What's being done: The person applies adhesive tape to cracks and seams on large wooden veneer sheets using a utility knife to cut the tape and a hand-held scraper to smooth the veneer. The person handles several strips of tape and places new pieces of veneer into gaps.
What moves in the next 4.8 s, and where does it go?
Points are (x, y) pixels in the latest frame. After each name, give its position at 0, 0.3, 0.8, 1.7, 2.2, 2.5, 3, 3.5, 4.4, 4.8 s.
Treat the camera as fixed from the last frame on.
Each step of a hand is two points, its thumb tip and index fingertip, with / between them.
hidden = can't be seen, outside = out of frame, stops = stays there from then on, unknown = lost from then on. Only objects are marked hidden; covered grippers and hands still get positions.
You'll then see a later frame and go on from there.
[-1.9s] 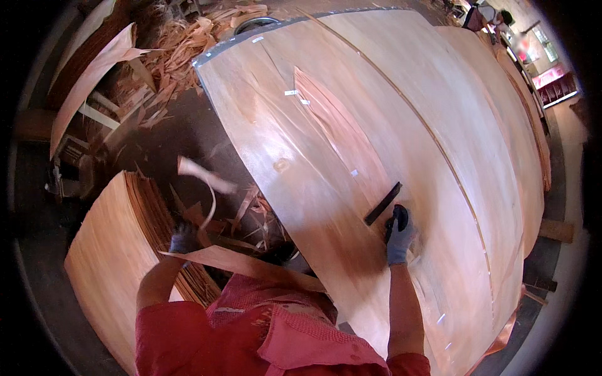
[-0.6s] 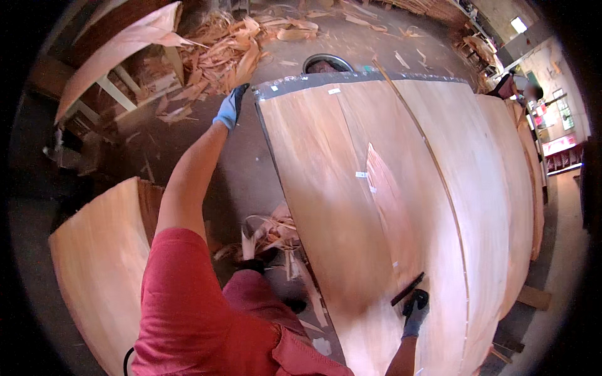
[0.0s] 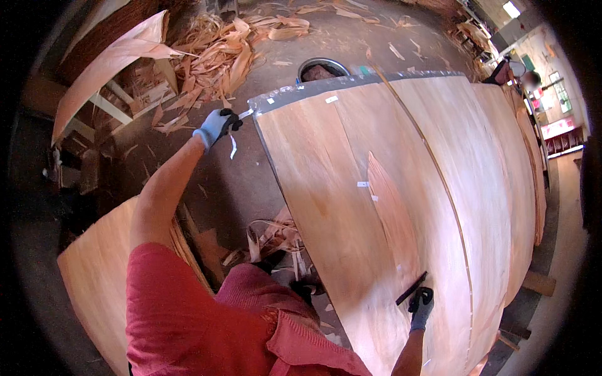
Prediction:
white perforated tape strip: (235, 127) (344, 203) (390, 313) (389, 323) (386, 326) (386, 297) (376, 283) (394, 259) (347, 194) (321, 161)
left hand: (236, 116)/(238, 121) (339, 202)/(341, 203) (400, 303)/(391, 306) (378, 326)/(370, 328) (381, 331)/(373, 331) (389, 300)/(384, 302) (370, 281)/(368, 282) (395, 260)/(388, 262) (400, 212)/(388, 213) (339, 143)/(337, 148)
right hand: (418, 294)/(420, 291) (428, 290)/(432, 283) (400, 325)/(404, 320) (416, 320)/(417, 320) (388, 334)/(406, 321) (388, 333)/(406, 320) (389, 306)/(406, 293) (386, 301)/(393, 284) (407, 279)/(415, 265) (383, 195)/(395, 179)

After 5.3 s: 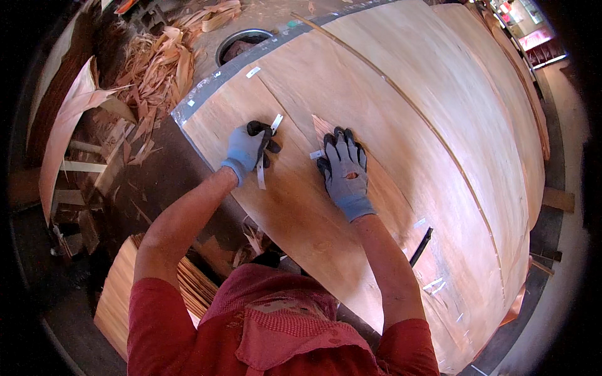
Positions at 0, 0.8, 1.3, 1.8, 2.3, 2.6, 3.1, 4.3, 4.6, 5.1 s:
white perforated tape strip: (263, 150) (287, 140) (288, 146) (253, 107) (330, 167) (353, 161) (354, 164) (338, 189) (334, 190) (299, 152)
left hand: (270, 128)/(274, 132) (312, 122)/(306, 128) (291, 141)/(289, 148) (245, 114)/(250, 118) (329, 173)/(324, 165) (347, 184)/(347, 156) (346, 178)/(346, 158) (334, 187)/(328, 199) (334, 191)/(324, 197) (294, 156)/(296, 165)
right hand: (323, 161)/(329, 136) (314, 151)/(319, 117) (320, 150)/(305, 129) (327, 150)/(314, 133) (364, 212)/(367, 200) (363, 212)/(368, 198) (358, 215)/(358, 204) (349, 212)/(353, 188) (344, 213)/(343, 194) (379, 189)/(386, 170)

